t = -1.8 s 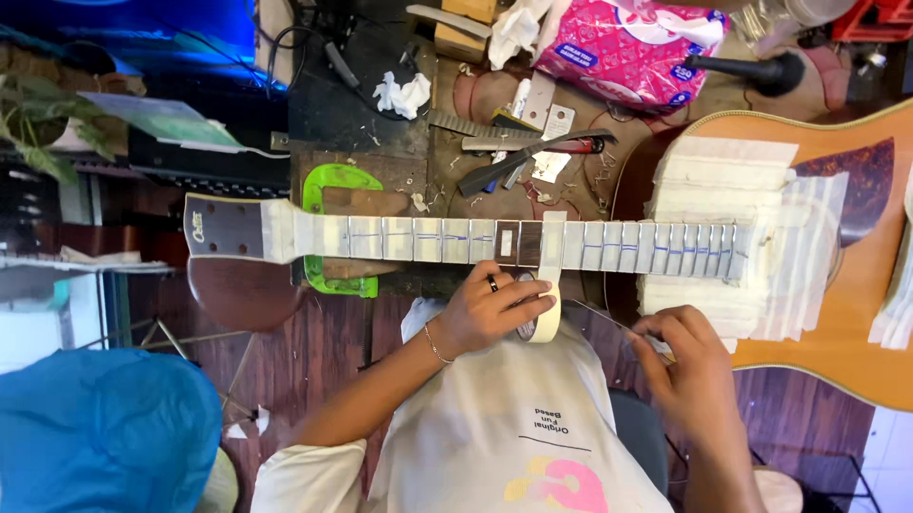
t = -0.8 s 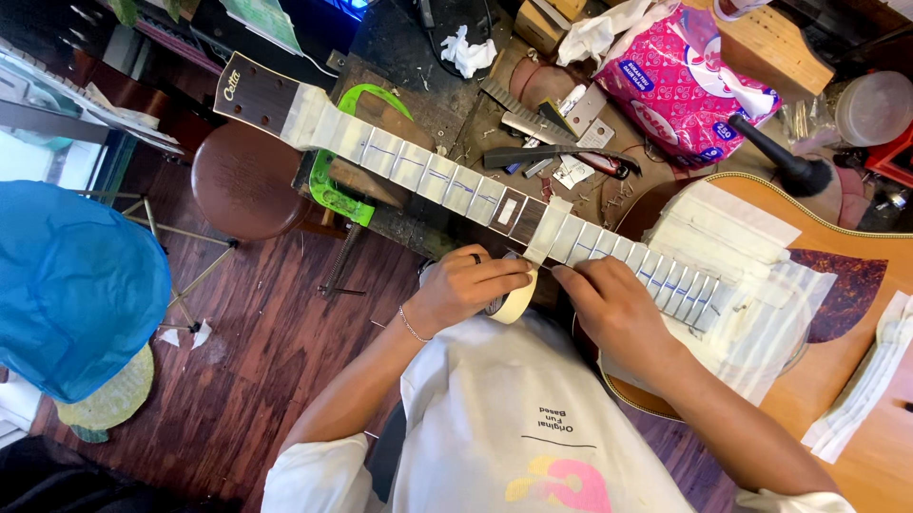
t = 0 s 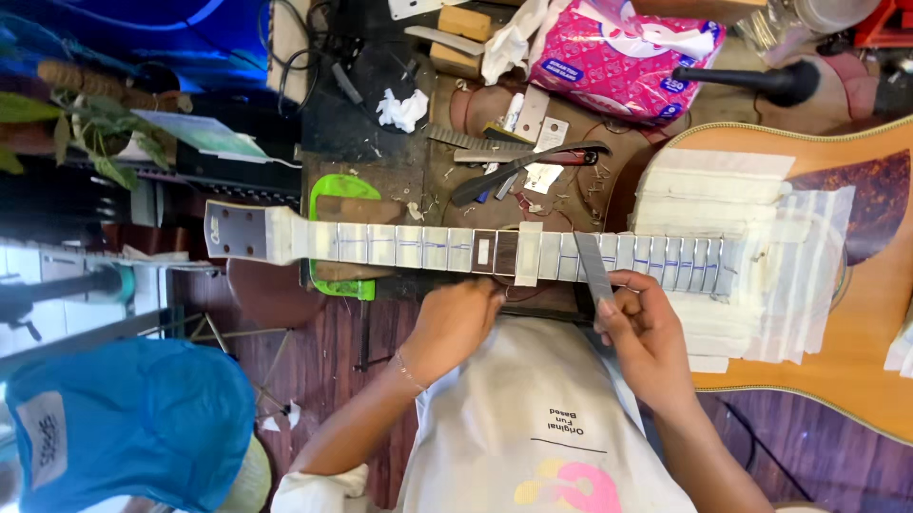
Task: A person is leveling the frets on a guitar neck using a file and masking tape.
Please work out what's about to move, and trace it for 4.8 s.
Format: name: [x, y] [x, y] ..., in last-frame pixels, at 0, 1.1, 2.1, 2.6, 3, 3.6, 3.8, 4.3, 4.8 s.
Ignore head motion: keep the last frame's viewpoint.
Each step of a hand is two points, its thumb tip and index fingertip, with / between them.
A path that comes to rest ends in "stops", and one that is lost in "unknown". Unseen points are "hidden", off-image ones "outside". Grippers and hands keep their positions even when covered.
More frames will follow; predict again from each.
steel utility knife blade: [595, 275] [514, 177] [515, 179] [522, 184] [524, 188] [550, 229] [552, 269] [538, 270] [539, 267]
left hand: [495, 302]/[485, 304] [520, 173]/[507, 187] [520, 177]/[507, 188] [527, 183]/[510, 191] [531, 186]/[517, 194] [551, 232]/[531, 222] [532, 204]/[527, 204] [523, 218]/[517, 224] [524, 217]/[519, 224]
right hand: [608, 307]/[608, 279] [541, 259]/[547, 240] [533, 263]/[547, 258] [532, 276]/[547, 300] [535, 235]/[549, 255] [548, 263]/[571, 224] [546, 296]/[562, 256] [539, 299]/[543, 261] [544, 302]/[544, 264]

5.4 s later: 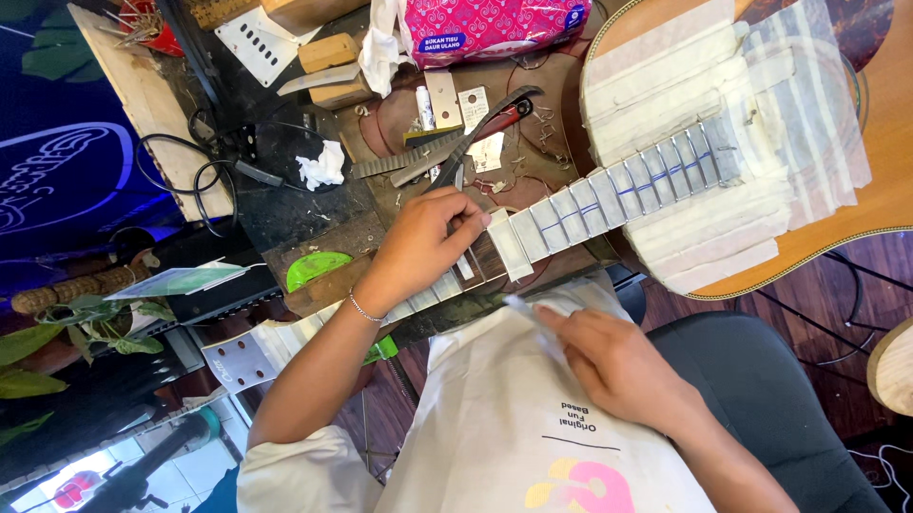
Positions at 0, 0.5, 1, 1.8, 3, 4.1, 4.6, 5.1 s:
steel utility knife blade: [536, 325] [550, 300] [558, 305] [555, 294] [509, 254] [539, 294] [566, 281] [574, 288]
thin sliver of masking tape: hidden hidden hidden [443, 178] [477, 195] [488, 206] [539, 264] [573, 285]
left hand: [485, 215]/[474, 231] [513, 284]/[509, 264] [508, 268]/[502, 260] [425, 165]/[429, 156] [491, 233]/[493, 204] [496, 239]/[498, 219] [526, 264]/[552, 254] [556, 284]/[562, 282]
right hand: [572, 349]/[536, 310] [574, 327]/[554, 296] [586, 330]/[562, 299] [567, 325]/[560, 275] [518, 302]/[505, 262] [552, 348]/[541, 308] [587, 330]/[574, 294] [588, 324]/[577, 292]

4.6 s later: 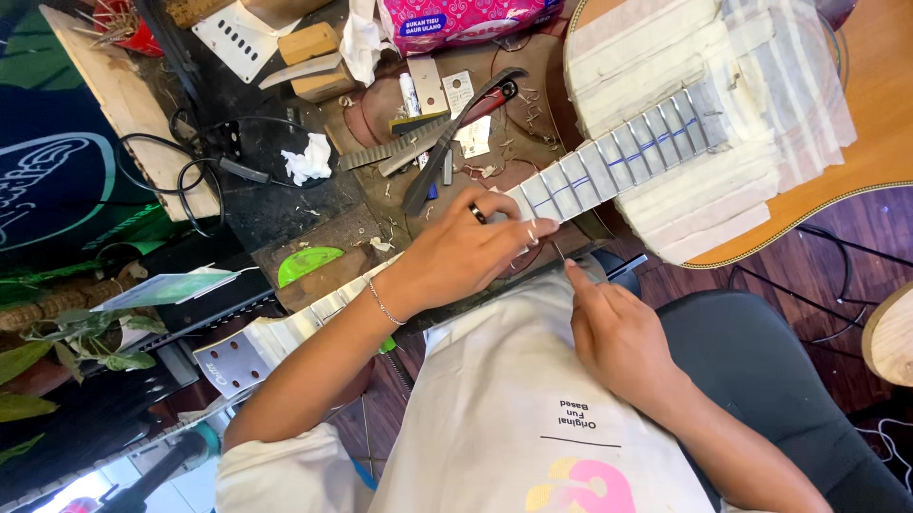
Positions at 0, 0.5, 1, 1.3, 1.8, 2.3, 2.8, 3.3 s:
steel utility knife blade: [561, 255] [568, 262] [576, 270] [572, 266] [561, 240] [544, 236] hidden hidden
thin sliver of masking tape: [532, 235] [568, 255] [544, 221] [504, 171] [472, 117] [434, 107] [419, 161] [392, 174]
left hand: [520, 237]/[545, 224] [550, 254]/[556, 252] [537, 240]/[533, 232] [511, 199]/[505, 186] [476, 148]/[469, 132] [433, 129]/[437, 120] [431, 182]/[425, 178] [394, 186]/[402, 187]
right hand: [584, 303]/[569, 267] [585, 298]/[572, 266] [590, 298]/[577, 264] [586, 295]/[575, 263] [562, 251]/[564, 227] [539, 243]/[554, 238] [525, 260]/[503, 216] [506, 254]/[485, 207]

